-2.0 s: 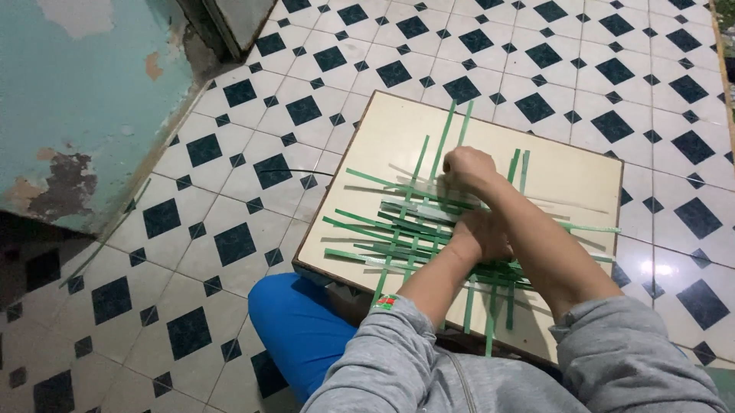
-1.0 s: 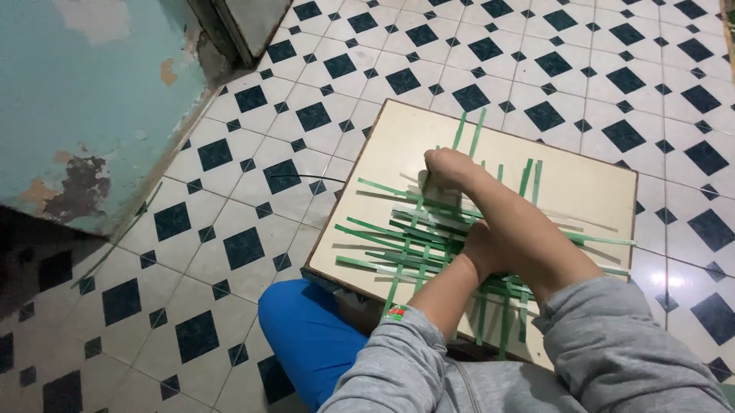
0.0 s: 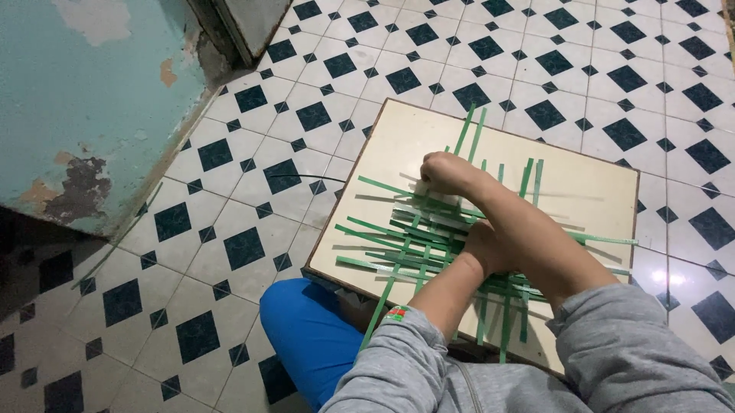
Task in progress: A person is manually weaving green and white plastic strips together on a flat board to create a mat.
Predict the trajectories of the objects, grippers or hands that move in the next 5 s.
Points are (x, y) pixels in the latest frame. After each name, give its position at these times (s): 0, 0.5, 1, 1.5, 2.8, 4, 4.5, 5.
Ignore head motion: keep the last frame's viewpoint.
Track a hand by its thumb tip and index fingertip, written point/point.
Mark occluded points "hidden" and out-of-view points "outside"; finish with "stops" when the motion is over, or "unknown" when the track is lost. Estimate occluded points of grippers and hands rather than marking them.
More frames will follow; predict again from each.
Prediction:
translucent white plastic strip: hidden hidden hidden hidden (404, 240) (426, 228) (436, 234) (441, 239)
left hand: (532, 257)/(505, 246) (552, 262)/(513, 241) (546, 261)/(529, 219) (547, 262)/(533, 221) (401, 256)/(398, 250) (403, 254)/(405, 242) (407, 261)/(418, 230) (408, 265)/(416, 239)
right hand: (429, 186)/(426, 185) (503, 163)/(495, 157) (543, 211)/(531, 202) (537, 210)/(531, 201) (537, 311)/(532, 244) (542, 312)/(535, 244) (543, 313)/(531, 249) (539, 312)/(527, 246)

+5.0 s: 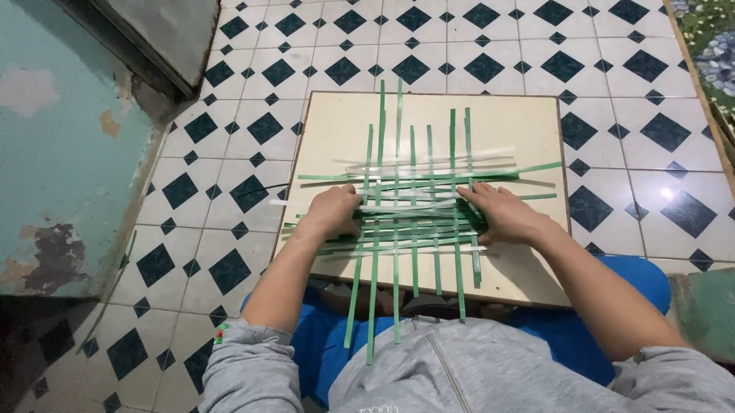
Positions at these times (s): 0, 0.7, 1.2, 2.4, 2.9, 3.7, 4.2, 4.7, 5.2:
translucent white plastic strip: (379, 204) (377, 204) (406, 207) (503, 176) (549, 177) (560, 152) (514, 132) (483, 151) (479, 154)
translucent white plastic strip: hidden hidden hidden (339, 207) (290, 205) hidden hidden hidden hidden
left hand: (354, 235)/(357, 210) (356, 236)/(359, 207) (419, 220)/(423, 224) (345, 211)/(361, 199) (292, 193)/(291, 186) (424, 175)/(424, 159) (426, 174)/(423, 161) (420, 173)/(418, 163) (418, 179)/(414, 174)
right hand: (482, 246)/(459, 189) (488, 245)/(458, 193) (443, 255)/(430, 220) (521, 214)/(513, 195) (555, 217)/(549, 198) (566, 161)/(562, 155) (503, 137)/(505, 126) (471, 162)/(469, 157) (472, 163)/(467, 161)

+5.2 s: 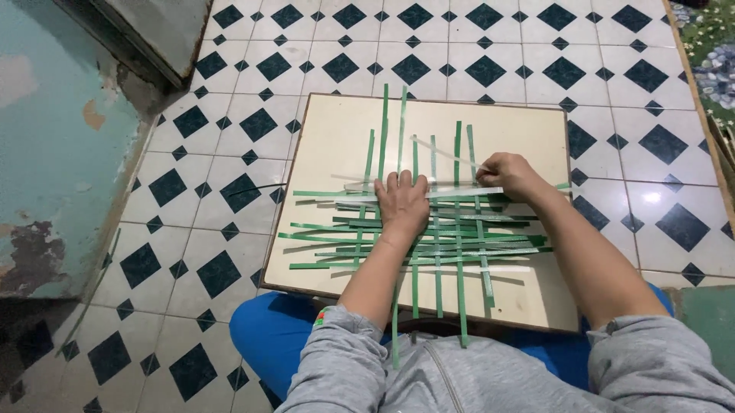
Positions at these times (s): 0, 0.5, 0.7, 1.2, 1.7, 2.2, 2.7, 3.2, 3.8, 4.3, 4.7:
translucent white plastic strip: (488, 171) (542, 188) (501, 273) (437, 262) (435, 261) (614, 179) (503, 152) (451, 154) (431, 158) (561, 132) (580, 168)
left hand: (424, 195)/(420, 189) (429, 188)/(419, 191) (429, 187)/(420, 188) (430, 188)/(427, 174) (424, 192)/(427, 174) (417, 198)/(427, 181) (424, 193)/(424, 179) (424, 191)/(423, 176) (418, 196)/(418, 184) (420, 188)/(419, 176) (412, 194)/(417, 177)
right hand: (481, 181)/(475, 178) (529, 195)/(530, 180) (494, 282)/(487, 266) (415, 274)/(416, 260) (416, 270)/(408, 255) (595, 176)/(586, 167) (479, 164)/(484, 155) (426, 168)/(438, 147) (404, 170)/(416, 155) (539, 120)/(531, 129) (560, 164)/(541, 163)

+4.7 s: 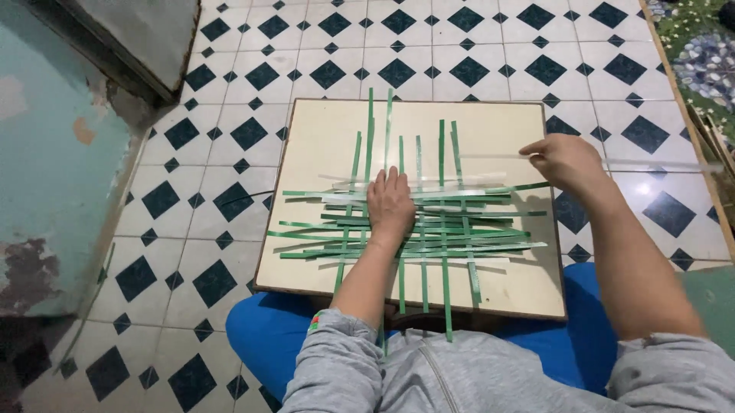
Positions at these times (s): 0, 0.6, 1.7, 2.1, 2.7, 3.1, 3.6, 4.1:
translucent white plastic strip: (557, 159) (542, 170) (531, 174) (531, 174) (531, 174) (531, 174) (531, 174) (526, 177)
left hand: (399, 193)/(403, 177) (404, 189)/(404, 179) (410, 185)/(415, 174) (433, 206)/(444, 187) (434, 207)/(447, 185) (434, 207)/(445, 187) (437, 209)/(439, 199) (438, 205)/(448, 187)
right hand: (538, 156)/(521, 157) (514, 163)/(509, 159) (451, 170)/(450, 163) (451, 177)/(452, 171) (455, 157)/(452, 151) (451, 167)/(442, 158) (428, 178)/(422, 159) (485, 176)/(485, 167)

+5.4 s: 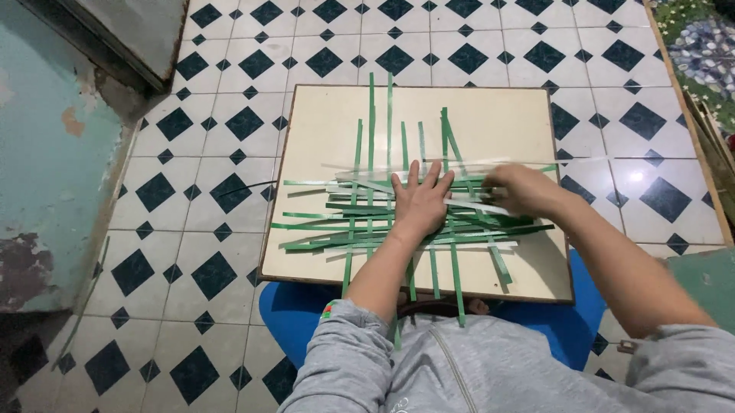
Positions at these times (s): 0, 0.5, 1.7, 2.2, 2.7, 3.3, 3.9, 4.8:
translucent white plastic strip: (540, 162) (540, 162) (540, 162) (540, 162) (536, 160) (526, 181) stops
left hand: (450, 192)/(449, 175) (449, 191)/(449, 174) (458, 200)/(462, 181) (459, 200)/(460, 184) (459, 200)/(454, 193) (459, 201)/(460, 187) stops
right hand: (498, 204)/(483, 185) (502, 252)/(471, 191) (471, 255)/(456, 188) (513, 171)/(498, 149) (435, 155)/(436, 153) (435, 160)/(443, 154) (436, 156)/(440, 151) (439, 154)/(434, 150)

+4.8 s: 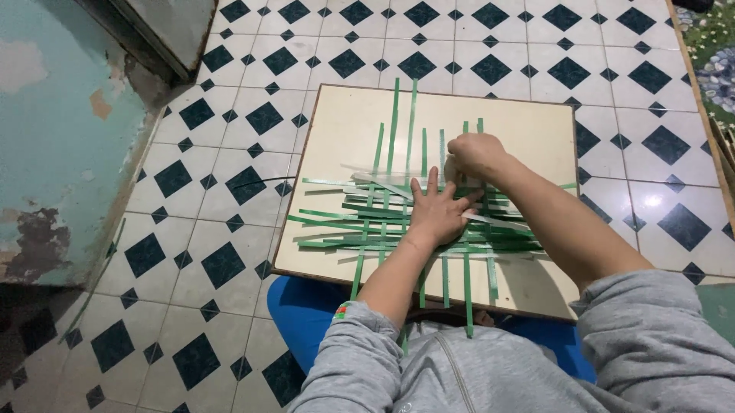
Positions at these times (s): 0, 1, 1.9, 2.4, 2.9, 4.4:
translucent white plastic strip: (546, 193) (548, 196) (547, 195) (556, 201) (571, 201) hidden
right hand: (459, 164)/(454, 160) (458, 164)/(452, 162) (515, 171)/(512, 164) (537, 181)/(539, 181) (590, 214)/(587, 208) (432, 161)/(431, 161)

